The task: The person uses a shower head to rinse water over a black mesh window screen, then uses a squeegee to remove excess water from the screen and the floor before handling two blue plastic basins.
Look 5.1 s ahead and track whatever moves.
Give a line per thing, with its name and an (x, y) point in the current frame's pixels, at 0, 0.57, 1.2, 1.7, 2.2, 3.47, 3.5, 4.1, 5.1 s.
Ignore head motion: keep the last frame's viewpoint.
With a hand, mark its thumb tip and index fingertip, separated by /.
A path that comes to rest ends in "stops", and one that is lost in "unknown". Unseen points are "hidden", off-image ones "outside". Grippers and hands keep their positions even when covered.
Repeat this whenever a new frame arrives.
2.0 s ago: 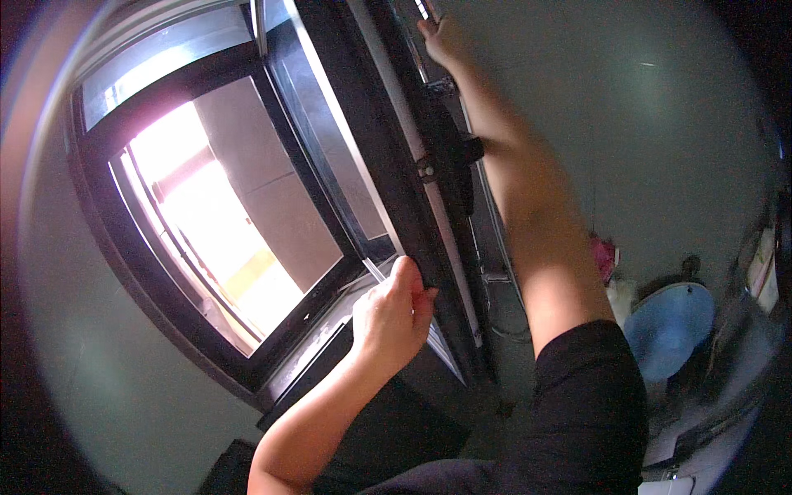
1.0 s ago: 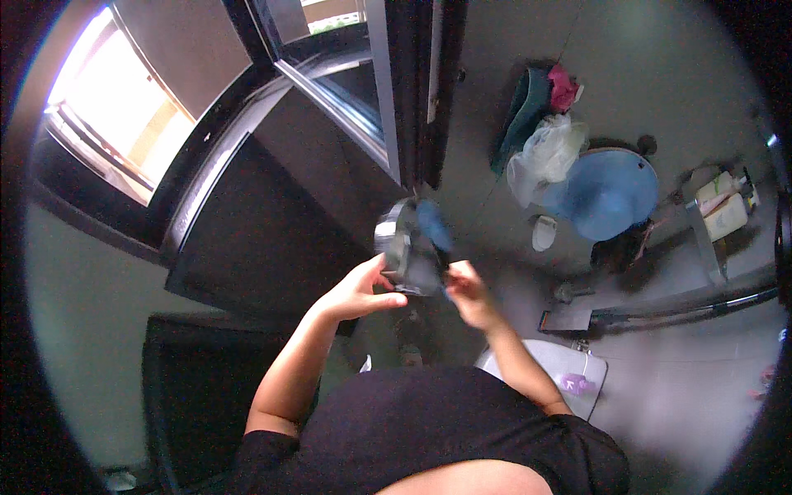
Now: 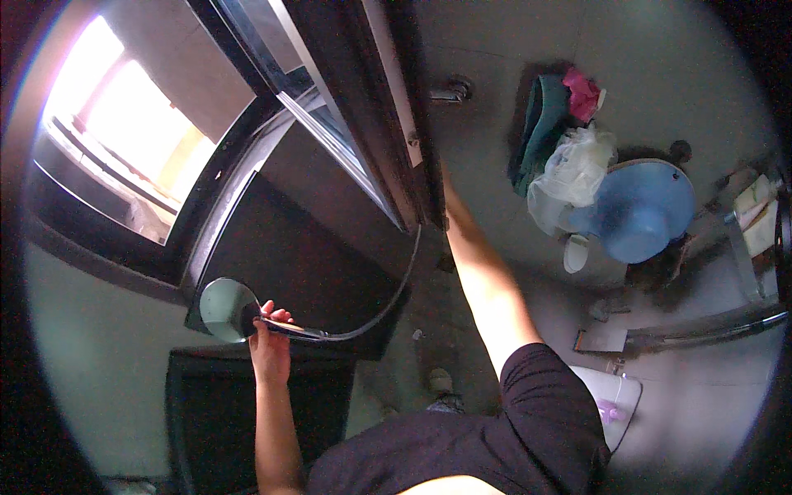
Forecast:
chrome handheld shower head: (230, 309) (230, 306) (247, 303) (285, 298) (276, 349) (346, 404) (361, 407) (429, 442) (423, 454)
black mesh window screen: (303, 266) (303, 266) (303, 266) (303, 266) (303, 266) (297, 329) (300, 328) (324, 340) (338, 352)
left hand: (255, 319)/(270, 304) (258, 308)/(272, 294) (270, 308)/(285, 294) (302, 324)/(304, 315) (211, 344)/(235, 325) (246, 329)/(235, 316) (253, 331)/(241, 318) (275, 343)/(259, 328) (277, 344)/(261, 333)
right hand: (409, 149)/(412, 138) (409, 139)/(410, 141) (437, 158)/(431, 157) (313, 335)/(310, 316) (295, 390)/(298, 388) (337, 429)/(342, 429) (347, 429)/(352, 429) (408, 459)/(415, 461) (437, 468)/(442, 464)

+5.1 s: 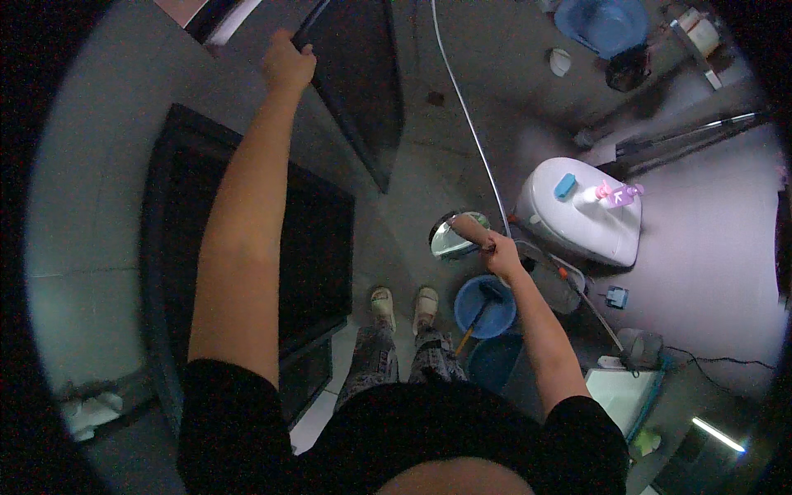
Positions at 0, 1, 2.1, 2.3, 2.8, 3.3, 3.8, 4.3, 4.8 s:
chrome handheld shower head: (459, 235) outside (221, 11) (225, 29) (198, 76) (215, 18) outside outside (338, 118)
black mesh window screen: (361, 80) (333, 122) (329, 101) (327, 109) (319, 118) (318, 109) (308, 100) (256, 55) (329, 73)
left hand: (305, 48)/(289, 38) (382, 61)/(345, 52) (381, 51)/(357, 56) (382, 50)/(357, 55) (371, 50)/(346, 55) (366, 53)/(344, 48) (325, 43)/(312, 36) (233, 63)/(221, 69) (192, 152)/(223, 129)
right hand: (481, 250)/(484, 243) outside outside (276, 14)/(285, 1) (246, 72)/(256, 57) (261, 11)/outside (218, 9)/outside (275, 7)/outside (335, 192)/(338, 166)

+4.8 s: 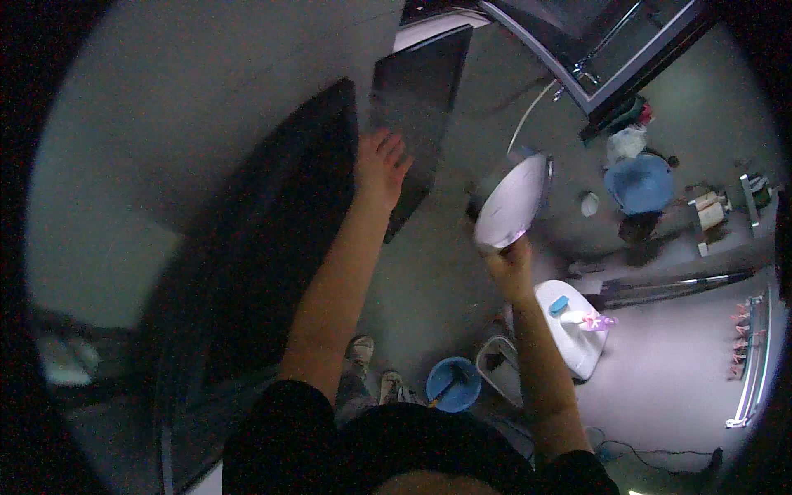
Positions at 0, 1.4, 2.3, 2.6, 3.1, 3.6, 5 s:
chrome handheld shower head: (512, 203) (341, 450) (336, 461) (359, 417) (362, 445) (372, 457) (432, 418)
black mesh window screen: (272, 235) (272, 235) (286, 244) (285, 240) (280, 246) (282, 247) (320, 264)
left hand: (364, 134)/(388, 135) (196, 399)/(182, 380) (196, 378)/(178, 354) (192, 387)/(176, 364) (176, 376)/(160, 362) (189, 369)/(164, 341) (306, 434)/(270, 394)
right hand: (480, 248)/(493, 233) (370, 449)/(369, 447) (381, 446)/(381, 445) (406, 427)/(411, 425) (406, 437)/(406, 429) (412, 438)/(409, 430) (480, 422)/(480, 409)

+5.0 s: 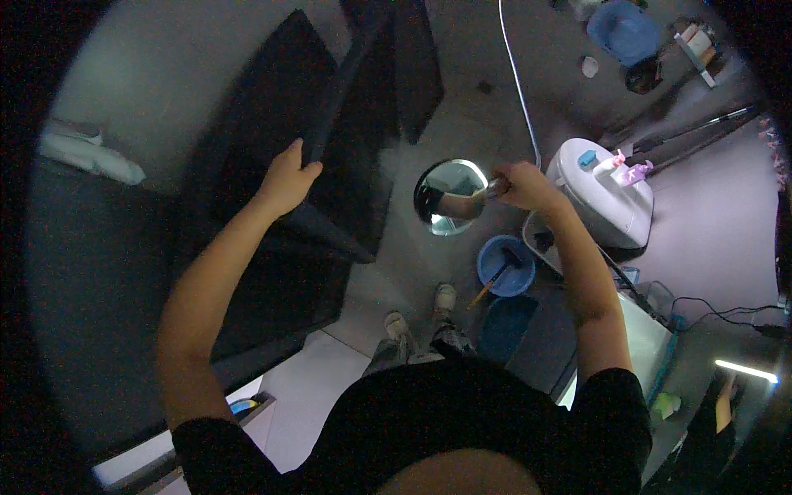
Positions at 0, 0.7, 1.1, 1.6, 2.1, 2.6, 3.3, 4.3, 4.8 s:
chrome handheld shower head: (452, 197) (530, 146) (526, 0) outside outside outside outside outside outside
black mesh window screen: (356, 142) (419, 93) (427, 31) (397, 21) (395, 6) (397, 18) (384, 11) (391, 22) (403, 23)
left hand: (319, 163)/(296, 140) (386, 81)/(373, 71) (414, 12)/(404, 8) (403, 9)/(398, 2) (409, 13)/(375, 14) (420, 25)/(395, 26) (418, 20)/(389, 26) (425, 30)/(409, 32) (435, 37)/(420, 31)
right hand: (502, 197)/(497, 181) (562, 156)/(563, 144) (546, 37)/(553, 19) outside outside outside outside outside outside

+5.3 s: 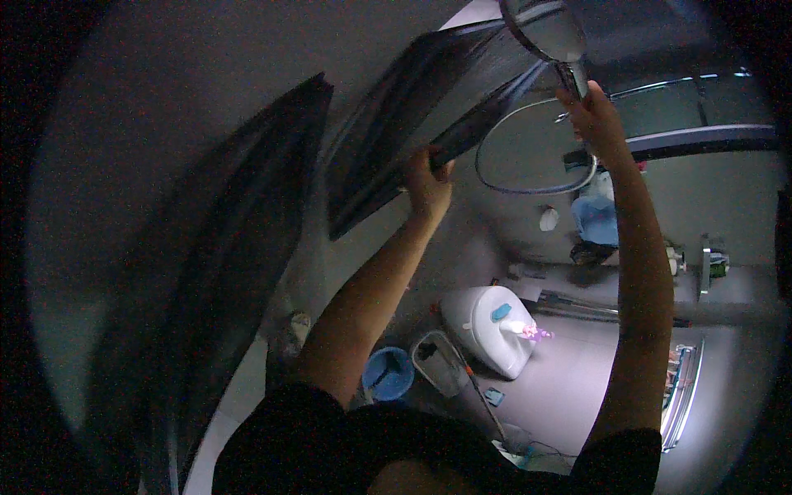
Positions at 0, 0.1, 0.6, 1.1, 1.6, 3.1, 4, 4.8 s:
chrome handheld shower head: (543, 25) (559, 23) (607, 113) (445, 304) (330, 488) outside (359, 490) (401, 475)
black mesh window screen: (439, 148) (434, 138) (431, 99) (375, 196) stops
black mesh window screen: (241, 260) (241, 260) (241, 260) (241, 260) (241, 260) (209, 334) (226, 391) (351, 320)
left hand: (451, 163)/(437, 151) (442, 153)/(426, 145) (402, 139)/(373, 115) (289, 317)/(283, 289) (200, 479)/(188, 454) outside/(154, 478) outside outside
right hand: (560, 93)/(575, 102) (570, 91)/(589, 102) (574, 185)/(580, 179) (421, 353)/(434, 337) (363, 484)/(370, 479) outside (402, 480)/(405, 478) (440, 457)/(444, 455)

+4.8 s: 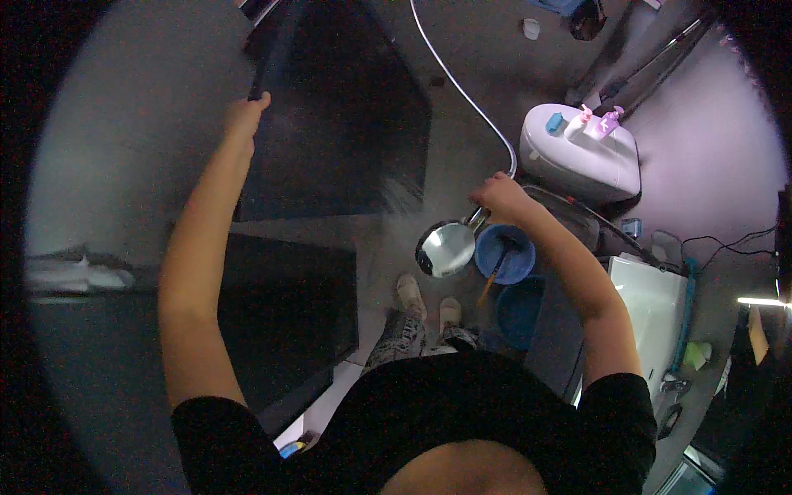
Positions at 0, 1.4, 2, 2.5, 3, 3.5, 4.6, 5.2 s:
chrome handheld shower head: (445, 247) (417, 180) (411, 132) (400, 117) outside (259, 3) outside (263, 56)
black mesh window screen: (337, 118) (348, 69) (356, 53) (351, 58) (349, 45) (346, 56) (337, 36) (354, 60)
left hand: (266, 89)/(264, 101) (296, 32)/(288, 41) (325, 13)/(317, 22) (321, 16)/(313, 21) (293, 11)/(312, 22) (327, 35)/(297, 41) (336, 31)/(298, 51) (338, 44)/(315, 65)
right hand: (485, 211)/(479, 199) (459, 166)/(455, 157) (452, 134)/(452, 125) (442, 111)/(443, 102) (405, 7)/(422, 2) outside outside (276, 35)/(288, 18)

